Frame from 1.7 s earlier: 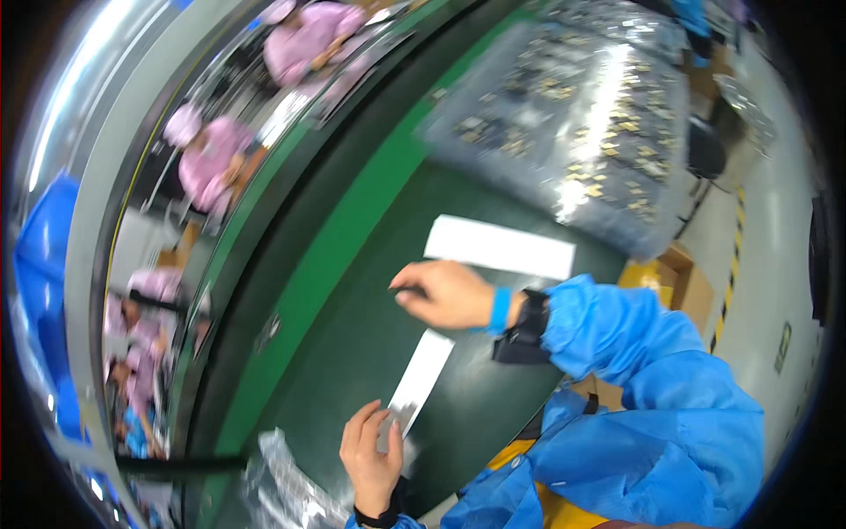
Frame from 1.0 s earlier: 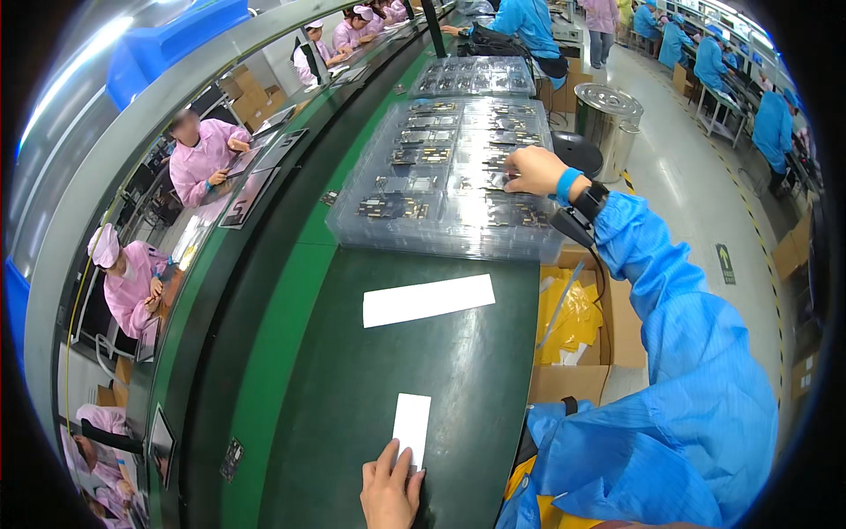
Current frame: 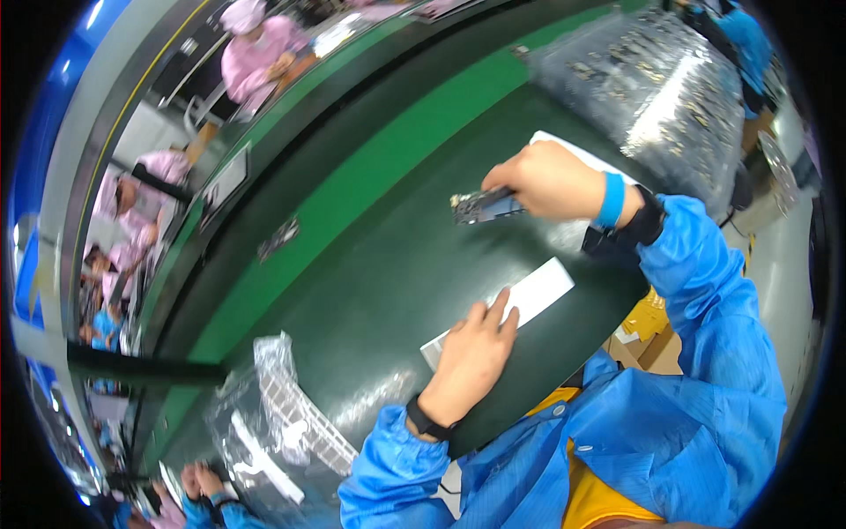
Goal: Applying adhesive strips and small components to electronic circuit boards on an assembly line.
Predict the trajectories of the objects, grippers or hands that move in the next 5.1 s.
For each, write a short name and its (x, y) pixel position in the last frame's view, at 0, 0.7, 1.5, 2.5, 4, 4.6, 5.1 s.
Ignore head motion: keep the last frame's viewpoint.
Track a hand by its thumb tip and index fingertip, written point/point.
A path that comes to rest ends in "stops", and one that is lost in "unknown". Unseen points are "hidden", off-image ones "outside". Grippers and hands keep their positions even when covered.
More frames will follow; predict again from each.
black tweezers: hidden (555, 229) (547, 278) (535, 213) (517, 204) (555, 279) (547, 274)
black circuit board: (486, 205) (448, 286) (448, 286) (448, 286) (468, 274) (451, 288) (451, 288)
left hand: (505, 337)/(510, 312) (530, 356)/(519, 310) (513, 379)/(513, 322) (480, 321)/(480, 288) (469, 298)/(473, 269) (499, 357)/(508, 328) (503, 358)/(510, 326)
right hand: (509, 198)/(499, 189) (540, 213)/(523, 241) (523, 295)/(531, 292) (503, 236)/(513, 240) (493, 217)/(502, 223) (531, 297)/(539, 296) (526, 286)/(532, 286)

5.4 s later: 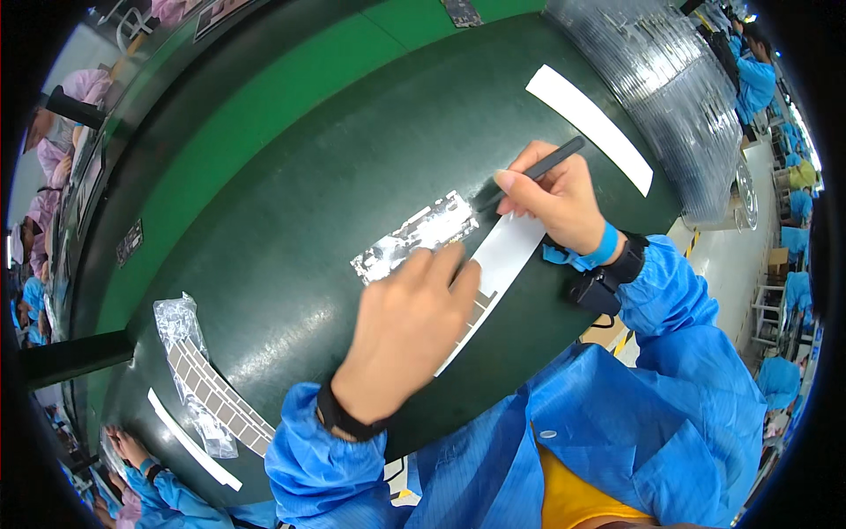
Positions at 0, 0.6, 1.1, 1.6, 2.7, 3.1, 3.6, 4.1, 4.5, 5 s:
black tweezers: (534, 172) (521, 182) (517, 188) (522, 166) (492, 97) (469, 91) (505, 79) (513, 89) stops
black circuit board: (415, 238) (440, 223) (441, 227) (434, 239) (215, 112) stops
black circuit board: (460, 12) (460, 12) (460, 12) (460, 12) (389, 27) (369, 24) (443, 168) (433, 173) stops
left hand: (455, 296)/(466, 270) (435, 260)/(439, 238) (435, 266)/(442, 239) (419, 272)/(435, 236) (386, 53)/(345, 47) (345, 41)/(330, 34) (393, 191)/(378, 158) (364, 229)/(349, 196) (385, 263)/(373, 233) (360, 280)/(346, 245)
right hand: (500, 182)/(508, 187) (488, 189)/(495, 192) (481, 199)/(488, 203) (489, 162)/(497, 177) (472, 93)/(477, 106) (451, 93)/(458, 112) (484, 75)/(484, 87) (486, 84)/(486, 98) stops

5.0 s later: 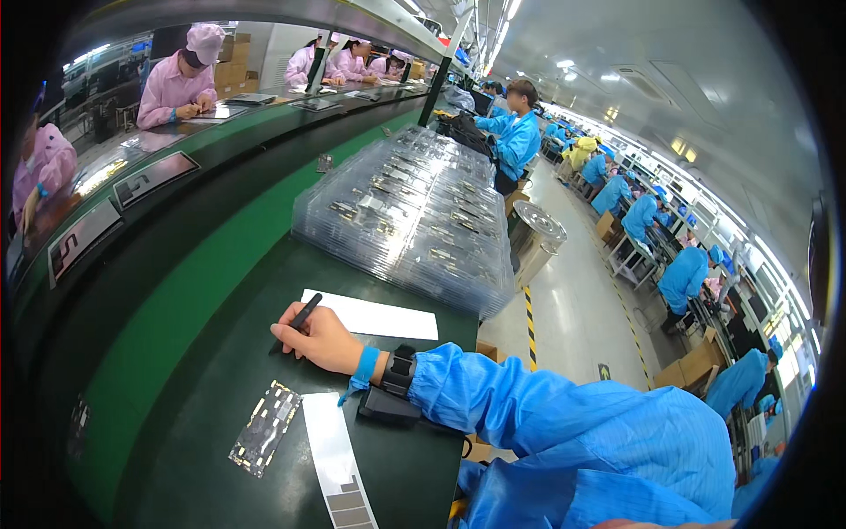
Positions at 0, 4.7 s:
right hand: (275, 329)/(281, 334) (421, 259)/(395, 256)

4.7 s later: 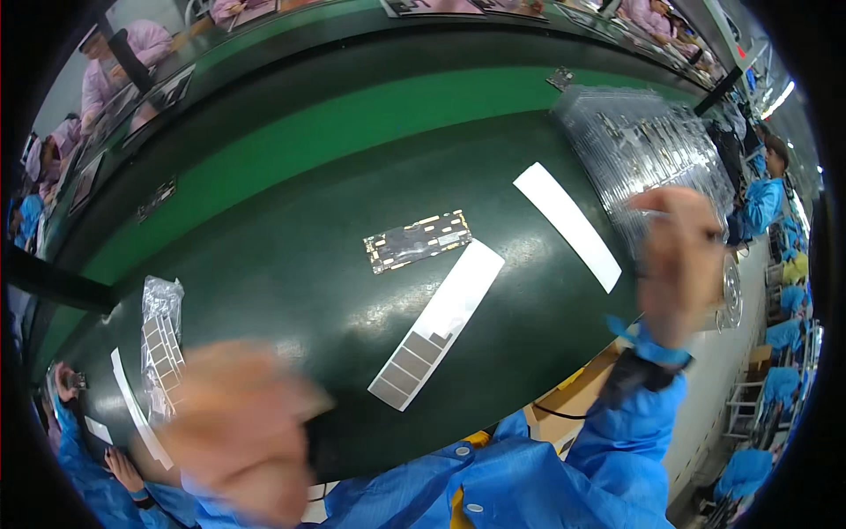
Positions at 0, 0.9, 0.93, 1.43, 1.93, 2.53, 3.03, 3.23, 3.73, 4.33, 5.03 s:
black tweezers: hidden (537, 209) (536, 208) (535, 199) (545, 217) (530, 307) (510, 332) (517, 325) (517, 199) (504, 216) (502, 220)
black circuit board: (418, 241) (418, 241) (418, 241) (418, 241) (418, 241) (418, 241) (418, 241) (418, 241) (451, 236) (441, 249) (445, 251)
left hand: (318, 461)/(259, 435) (425, 359)/(445, 326) (426, 356)/(445, 325) (427, 340)/(442, 315) (440, 356)/(461, 326) (421, 344)/(460, 331) (413, 350)/(461, 343) (414, 349)/(461, 342) (441, 269)/(458, 243) (438, 273)/(452, 249) (439, 273)/(458, 240)
right hand: (674, 203)/(655, 185) (539, 182)/(517, 201) (539, 182)/(517, 202) (531, 174)/(512, 199) (556, 186)/(528, 215) (502, 301)/(506, 306) (486, 329)/(490, 334) (491, 323)/(494, 326) (497, 200)/(499, 205) (479, 217)/(481, 220) (479, 217)/(484, 224)

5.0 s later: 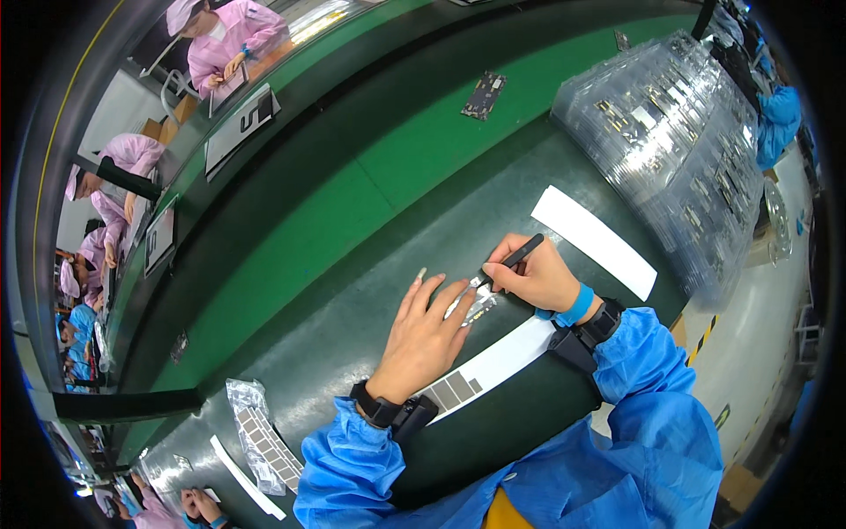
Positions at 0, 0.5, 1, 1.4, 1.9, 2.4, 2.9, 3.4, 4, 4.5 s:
black tweezers: (512, 261) (570, 294) (530, 356) (526, 362) (528, 280) (518, 279) (515, 282) (537, 259) (512, 271) (499, 272)
black circuit board: (465, 303) (449, 319) (440, 329) (440, 329) (449, 318) (460, 311) (463, 310) (455, 308) (321, 212) (286, 227)
black circuit board: (484, 95) (484, 95) (484, 95) (484, 95) (484, 95) (484, 95) (484, 95) (484, 95) (484, 95) (390, 151)
left hand: (465, 328)/(474, 294) (451, 361)/(458, 327) (470, 415)/(475, 384) (470, 414)/(477, 383) (465, 370)/(469, 347) (452, 344)/(462, 321) (453, 344)/(463, 323) (445, 346)/(464, 316) (320, 233)/(320, 201) (379, 173)/(375, 151)
right hand: (488, 266)/(495, 269) (535, 300)/(542, 305) (504, 361)/(510, 360) (496, 366)/(504, 364) (502, 291)/(512, 292) (493, 287)/(503, 287) (491, 290)/(500, 290) (511, 259)/(523, 270) (490, 269)/(500, 278) (480, 271)/(489, 278)

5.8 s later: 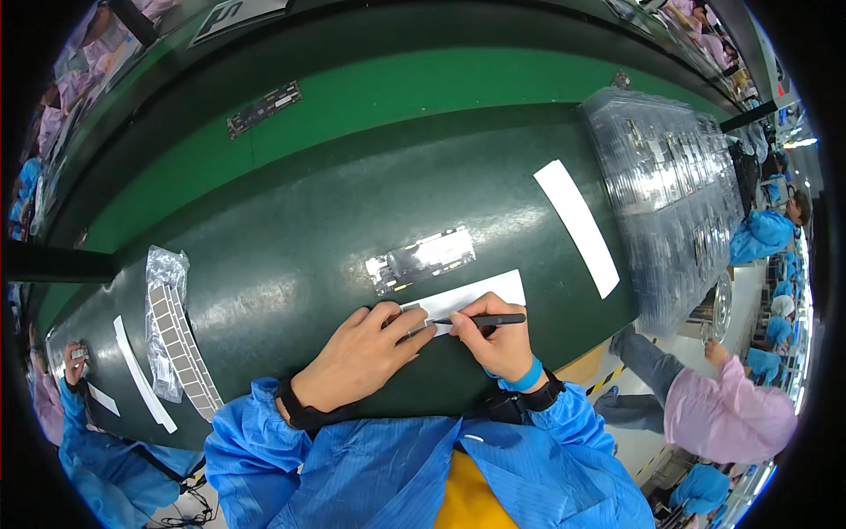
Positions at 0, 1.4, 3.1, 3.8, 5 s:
black tweezers: (484, 320) (514, 227) (532, 242) (518, 233) (539, 224)
black circuit board: (420, 261) (447, 247) (423, 257) (445, 251) (430, 231)
left hand: (408, 358)/(431, 330) (441, 277)/(459, 242) (420, 331)/(439, 312) (430, 280)/(453, 257) (397, 243)/(418, 211)
right hand: (454, 316)/(462, 319) (486, 224)/(493, 231) (504, 243)/(512, 247) (493, 233)/(501, 238) (517, 213)/(525, 227)

